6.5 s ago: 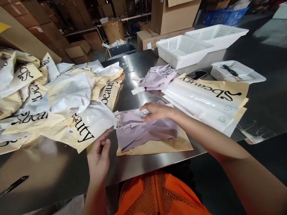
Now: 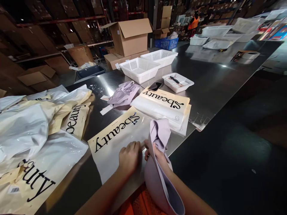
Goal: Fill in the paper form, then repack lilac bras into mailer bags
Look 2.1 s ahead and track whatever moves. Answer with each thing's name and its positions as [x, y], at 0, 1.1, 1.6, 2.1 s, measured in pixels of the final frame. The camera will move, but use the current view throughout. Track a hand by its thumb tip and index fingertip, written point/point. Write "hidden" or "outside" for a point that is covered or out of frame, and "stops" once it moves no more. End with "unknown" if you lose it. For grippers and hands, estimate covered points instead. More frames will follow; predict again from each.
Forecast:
lilac bra: [161, 164] [145, 162] [136, 154] [127, 146]
cream and white beauty mailer bag: [120, 143] [115, 135] [124, 137] [122, 135]
left hand: [135, 150]/[138, 146] [109, 159]/[119, 142] [109, 170]/[121, 153] [111, 167]/[115, 142]
right hand: [153, 141]/[147, 151] [142, 149]/[142, 147] unknown

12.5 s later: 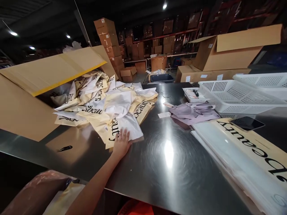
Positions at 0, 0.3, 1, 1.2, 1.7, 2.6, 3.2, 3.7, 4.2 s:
cream and white beauty mailer bag: [123, 129] [111, 123] [154, 176] [163, 172] [177, 165] [183, 170] [149, 155] [161, 163] [168, 165]
lilac bra: hidden hidden hidden hidden hidden [164, 172] [187, 196] [219, 152] [156, 155]
left hand: [129, 141]/[130, 135] [117, 121]/[119, 120] [183, 144]/[181, 144] [193, 149]/[191, 152] [197, 131]/[196, 134] [168, 147]/[165, 154] [154, 138]/[151, 143] [161, 185]/[162, 192] [152, 182]/[147, 188]

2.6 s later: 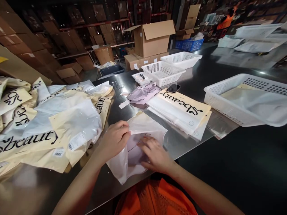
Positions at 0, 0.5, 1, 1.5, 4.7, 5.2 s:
cream and white beauty mailer bag: [139, 143] [112, 149] [129, 147] [137, 145] stops
lilac bra: [136, 152] [155, 158] [163, 113] [127, 143] [120, 124] [129, 138]
left hand: [128, 131]/[129, 139] [115, 130]/[114, 137] [138, 164]/[139, 169] [129, 168]/[127, 176] [42, 157]/[46, 152] unknown
right hand: [141, 162]/[137, 146] [165, 144]/[161, 140] [172, 128]/[175, 120] [142, 145]/[147, 142] unknown

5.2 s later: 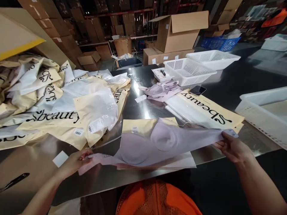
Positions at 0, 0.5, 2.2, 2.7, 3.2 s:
lilac bra: [147, 134] [152, 147] [150, 148] [143, 149] [161, 148]

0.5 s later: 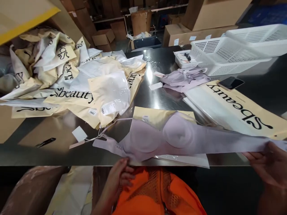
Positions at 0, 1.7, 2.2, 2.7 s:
lilac bra: [161, 139] [161, 140] [151, 138] [178, 143]
left hand: [126, 158]/[128, 160] [100, 147]/[90, 148] [100, 150]/[96, 151] [156, 138]/[137, 112]

